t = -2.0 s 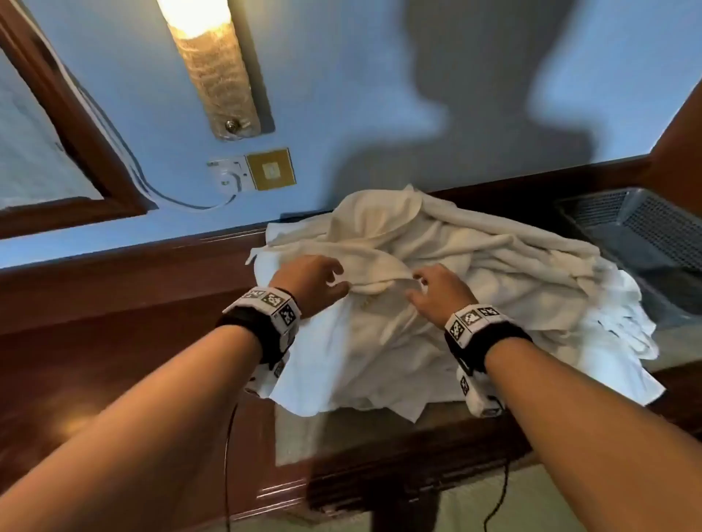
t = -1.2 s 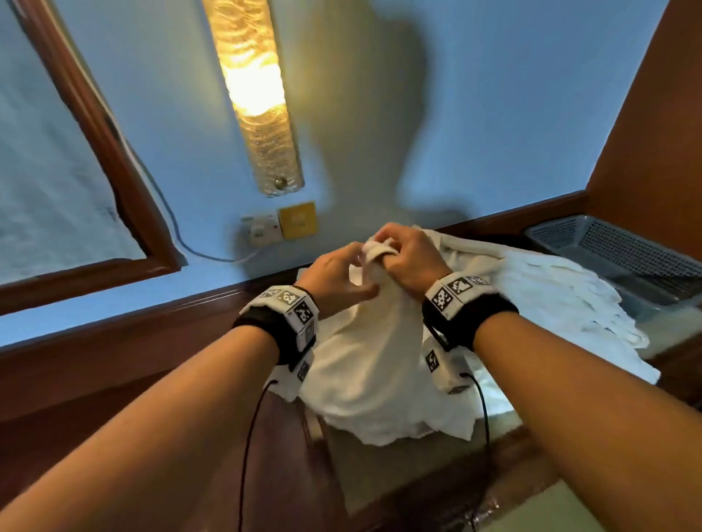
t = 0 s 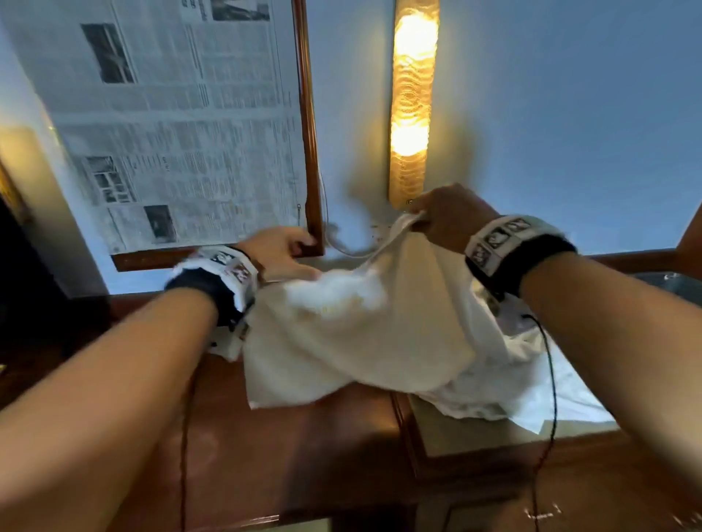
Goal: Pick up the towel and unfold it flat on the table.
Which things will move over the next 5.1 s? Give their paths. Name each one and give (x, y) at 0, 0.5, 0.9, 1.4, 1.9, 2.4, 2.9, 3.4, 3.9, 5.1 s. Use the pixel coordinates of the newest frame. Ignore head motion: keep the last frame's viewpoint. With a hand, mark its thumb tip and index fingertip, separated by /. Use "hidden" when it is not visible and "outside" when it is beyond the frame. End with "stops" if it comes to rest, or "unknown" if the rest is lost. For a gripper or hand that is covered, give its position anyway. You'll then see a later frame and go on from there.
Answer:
white towel: (378, 329) (403, 328) (395, 334) (342, 341) (313, 392) (277, 473) (244, 454) (269, 466) (262, 455) (152, 496)
left hand: (323, 276)/(314, 253) (362, 251)/(343, 271) (338, 214)/(336, 233) (275, 224)/(290, 231) (237, 228)/(245, 250) (263, 281)/(270, 321) (189, 284)/(184, 320) (225, 298)/(227, 314) (111, 248)/(131, 289) (78, 314)/(85, 328)
right hand: (411, 224)/(411, 222) (422, 229)/(433, 238) (388, 259)/(408, 263) (352, 213)/(348, 215) (365, 334)/(375, 354) (286, 284)/(300, 313) (357, 388)/(351, 390) (247, 298)/(263, 308) (349, 371)/(357, 385) (351, 341)/(335, 334)

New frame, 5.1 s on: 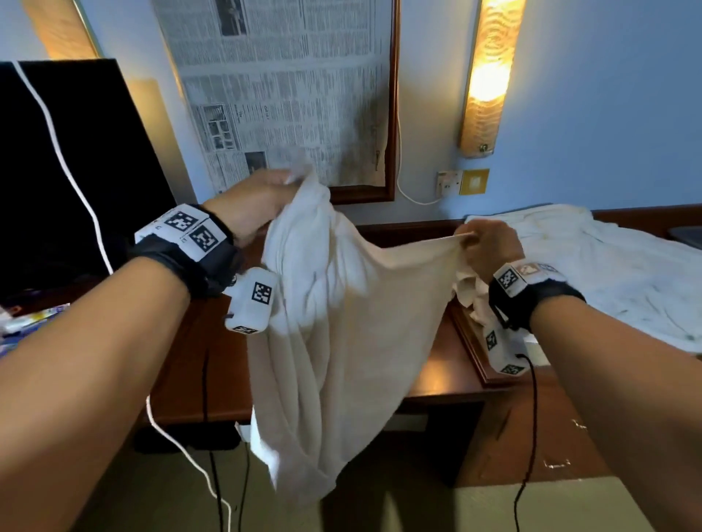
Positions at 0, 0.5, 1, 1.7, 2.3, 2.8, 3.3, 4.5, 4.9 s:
white towel: (340, 335) (353, 314) (351, 245) (343, 256) (366, 306) (336, 308) (359, 352) (297, 369) (297, 358)
left hand: (329, 191)/(321, 205) (268, 95)/(270, 116) (310, 52)/(311, 58) (324, 66)/(328, 86) (339, 151)/(337, 171) (246, 167)/(256, 181) (313, 215)/(311, 233) (253, 216)/(245, 233) (326, 236)/(318, 245)
right hand: (470, 243)/(453, 239) (362, 92)/(360, 88) (323, 14)/(332, 49) (321, 42)/(333, 61) (376, 237)/(392, 257) (430, 340)/(439, 347) (440, 325)/(436, 325) (449, 404)/(448, 398) (332, 244)/(332, 250)

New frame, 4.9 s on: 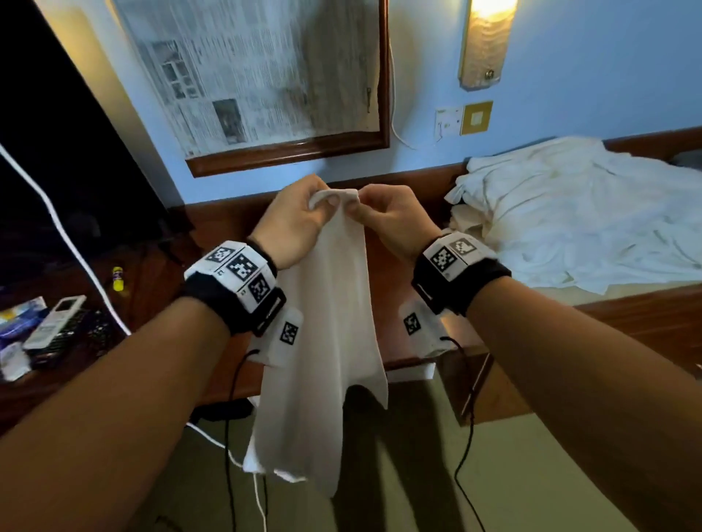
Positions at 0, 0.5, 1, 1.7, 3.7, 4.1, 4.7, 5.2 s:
white towel: (320, 340) (387, 285) (455, 261) (417, 292) (328, 370) (335, 358) (331, 282) (341, 303)
left hand: (337, 194)/(330, 206) (339, 157)/(323, 176) (403, 214)/(388, 234) (381, 209)/(367, 218) unknown
right hand: (345, 203)/(345, 210) (364, 97)/(352, 99) (472, 73)/(463, 81) (392, 174)/(399, 177) (500, 290)/(496, 288) (514, 267)/(505, 261) (453, 196)/(449, 183) (401, 285)/(410, 275)

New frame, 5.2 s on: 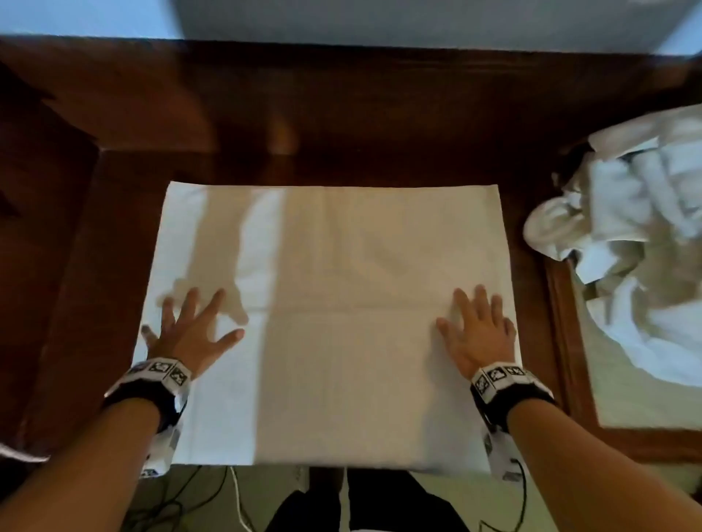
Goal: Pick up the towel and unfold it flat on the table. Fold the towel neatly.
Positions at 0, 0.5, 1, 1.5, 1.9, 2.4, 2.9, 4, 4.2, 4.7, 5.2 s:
white towel: (331, 324) (333, 299) (335, 303) (333, 299) (331, 290) (330, 283) (315, 303) (305, 310) (315, 313) (315, 313) (323, 308)
left hand: (242, 331)/(220, 290) (248, 304)/(226, 261) (254, 304)/(234, 263) (255, 321)/(235, 280) (248, 379)/(223, 335) (244, 392)/(224, 349) (264, 405)/(244, 361) (267, 404)/(245, 359) (266, 409)/(243, 362) (252, 420)/(224, 372) (252, 416)/(223, 369)
right hand: (443, 318)/(461, 290) (431, 286)/(455, 255) (425, 295)/(447, 263) (418, 315)/(442, 280) (410, 372)/(430, 329) (409, 384)/(428, 343) (523, 417)/(530, 431) (500, 431)/(498, 444) (532, 477)/(525, 484) (456, 431)/(471, 408) (284, 349)/(283, 329)

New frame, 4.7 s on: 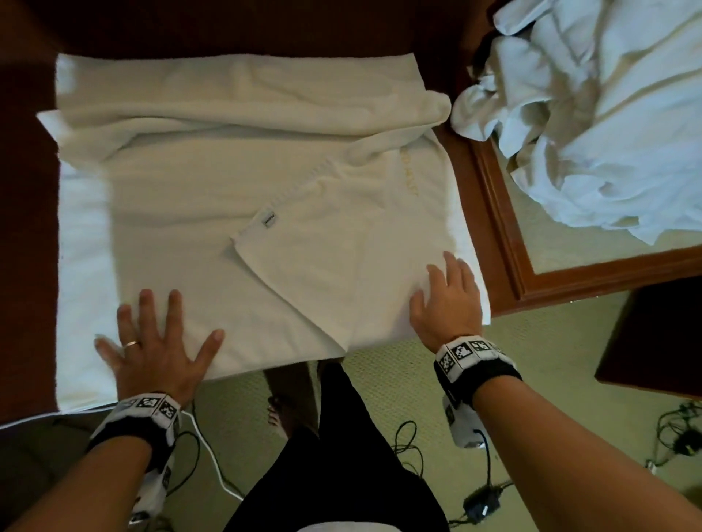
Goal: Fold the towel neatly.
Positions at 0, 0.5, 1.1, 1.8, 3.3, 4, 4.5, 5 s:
white towel: (263, 217) (271, 212) (260, 219) (271, 216) (277, 250) (268, 189) (274, 199) (274, 199)
left hand: (215, 331)/(172, 297) (214, 329)/(170, 292) (216, 331)/(173, 296) (210, 312)/(169, 279) (91, 415)/(93, 432) (63, 212)/(67, 224) (178, 294)/(152, 257) (231, 305)/(205, 264)
right hand: (420, 295)/(429, 276) (236, 255)/(232, 239) (497, 301)/(492, 296) (391, 280)/(398, 247) (463, 337)/(458, 335) (435, 172)/(426, 175) (375, 261)/(384, 223) (286, 300)/(284, 257)

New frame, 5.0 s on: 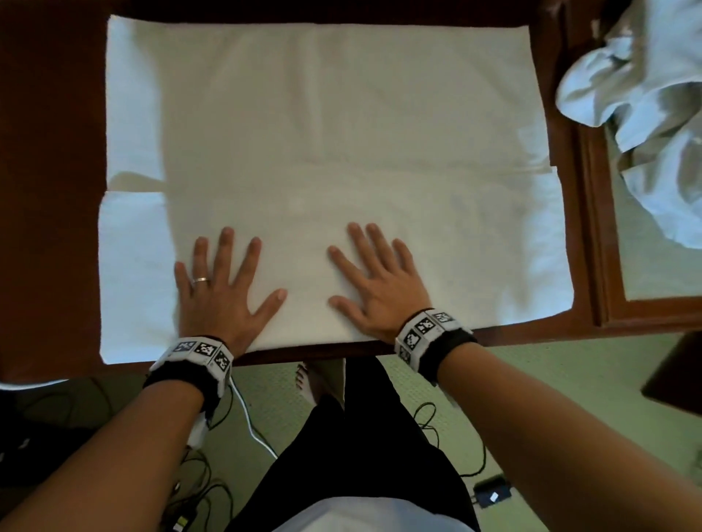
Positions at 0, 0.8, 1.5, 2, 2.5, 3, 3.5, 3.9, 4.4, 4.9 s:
white towel: (331, 186) (331, 186) (331, 186) (339, 213) (344, 174) (327, 241) (334, 259) (342, 255) stops
left hand: (280, 295)/(255, 246) (192, 239)/(156, 196) (227, 213)/(213, 202) (226, 86)/(226, 49) (205, 30)/(192, 16) (161, 187)/(137, 186) (220, 336)/(231, 290) (229, 336)/(241, 291) (192, 340)/(207, 295) (274, 312)/(258, 264)
right hand: (337, 297)/(339, 248) (393, 259)/(406, 211) (425, 212)/(430, 204) (450, 85)/(443, 45) (471, 18)/(478, 8) (500, 168)/(515, 154) (505, 326)/(491, 281) (555, 308)/(534, 278) (489, 322)/(459, 287) (390, 291)/(397, 256)

